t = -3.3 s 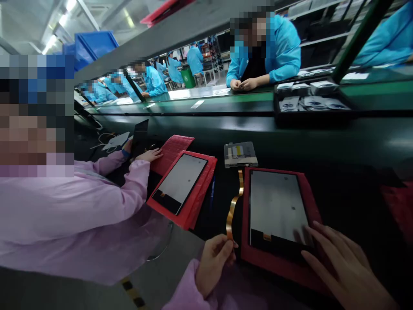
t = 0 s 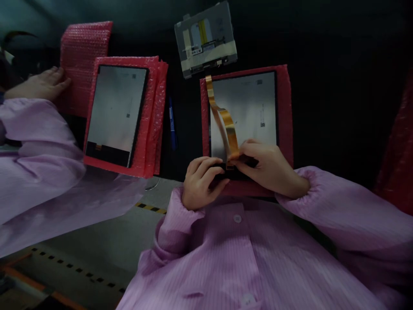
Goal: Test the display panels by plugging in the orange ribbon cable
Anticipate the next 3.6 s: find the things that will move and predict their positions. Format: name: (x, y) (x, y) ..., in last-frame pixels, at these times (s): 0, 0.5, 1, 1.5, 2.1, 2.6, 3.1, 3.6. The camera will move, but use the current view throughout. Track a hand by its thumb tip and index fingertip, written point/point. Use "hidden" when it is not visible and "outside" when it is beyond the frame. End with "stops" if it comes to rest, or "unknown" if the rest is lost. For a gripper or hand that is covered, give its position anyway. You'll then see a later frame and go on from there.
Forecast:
left hand: (227, 179)/(223, 173) (227, 179)/(224, 173) (226, 179)/(228, 172) (226, 180)/(233, 172) (226, 181)/(233, 171) (224, 179)/(230, 168) (180, 76)/(186, 62) (181, 63)/(185, 49)
right hand: (235, 160)/(232, 162) (235, 161)/(237, 166) (235, 161)/(233, 169) (235, 162)/(232, 168) (235, 162)/(234, 169) (240, 155)/(231, 151) (274, 118)/(266, 115) (272, 119)/(264, 116)

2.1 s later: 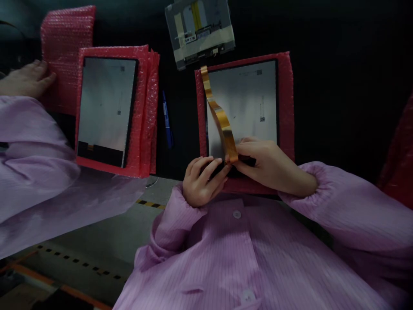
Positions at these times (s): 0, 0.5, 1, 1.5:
left hand: (224, 178)/(232, 168) (223, 177)/(229, 166) (171, 67)/(178, 50) (174, 52)/(178, 37)
right hand: (234, 160)/(232, 166) (238, 151)/(229, 148) (275, 111)/(266, 108) (272, 112)/(264, 109)

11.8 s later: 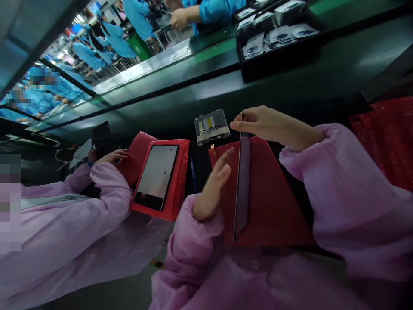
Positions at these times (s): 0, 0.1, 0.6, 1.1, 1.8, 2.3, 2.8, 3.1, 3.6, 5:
orange ribbon cable: (212, 147) (212, 147) (212, 147) (212, 147) (212, 147) (212, 147) (212, 147) (228, 173) (230, 170) (200, 177)
display panel: (243, 185) (243, 185) (241, 183) (241, 184) (278, 179) (253, 179) (249, 179) (249, 179) (249, 179) (253, 180)
left hand: (226, 162)/(231, 147) (210, 152)/(212, 140) (197, 140)/(199, 131) (190, 138)/(194, 129) (225, 200)/(224, 182) (218, 196)/(221, 181) (226, 200)/(226, 184) (226, 201)/(227, 184) (227, 200)/(227, 184) (212, 192)/(216, 189)
right hand: (229, 125)/(233, 128) (230, 125)/(234, 129) (231, 125)/(236, 129) (234, 124)/(238, 124) (287, 120)/(276, 121) (268, 142)/(264, 130) (255, 203)/(253, 201) (239, 215)/(234, 210) (242, 209)/(236, 209) (288, 196)/(287, 196)

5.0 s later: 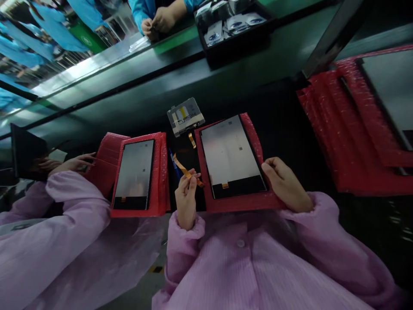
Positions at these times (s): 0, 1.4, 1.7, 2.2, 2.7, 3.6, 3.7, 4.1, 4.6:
blue marker pen: (174, 164) (174, 164) (174, 164) (174, 164) (174, 164) (174, 164) (174, 164) (174, 164) (264, 203)
orange ribbon cable: (181, 164) (199, 176) stops
display panel: (231, 158) (373, 85) stops
red bubble wrap sleeve: (237, 166) (370, 106) stops
display panel: (134, 175) (134, 175) (134, 175) (132, 184) (137, 195) (247, 167) (256, 166) (241, 159) (236, 157)
red bubble wrap sleeve: (137, 177) (137, 177) (137, 177) (135, 188) (140, 198) (257, 177) (264, 171) (246, 163) (243, 160)
left hand: (195, 177)/(199, 174) (187, 205)/(188, 191) (139, 214)/(145, 218) (151, 219)/(157, 228) (142, 230)/(138, 228) (253, 234)/(260, 225) (229, 215)/(234, 218) (181, 171)/(176, 172) (231, 213)/(235, 211)

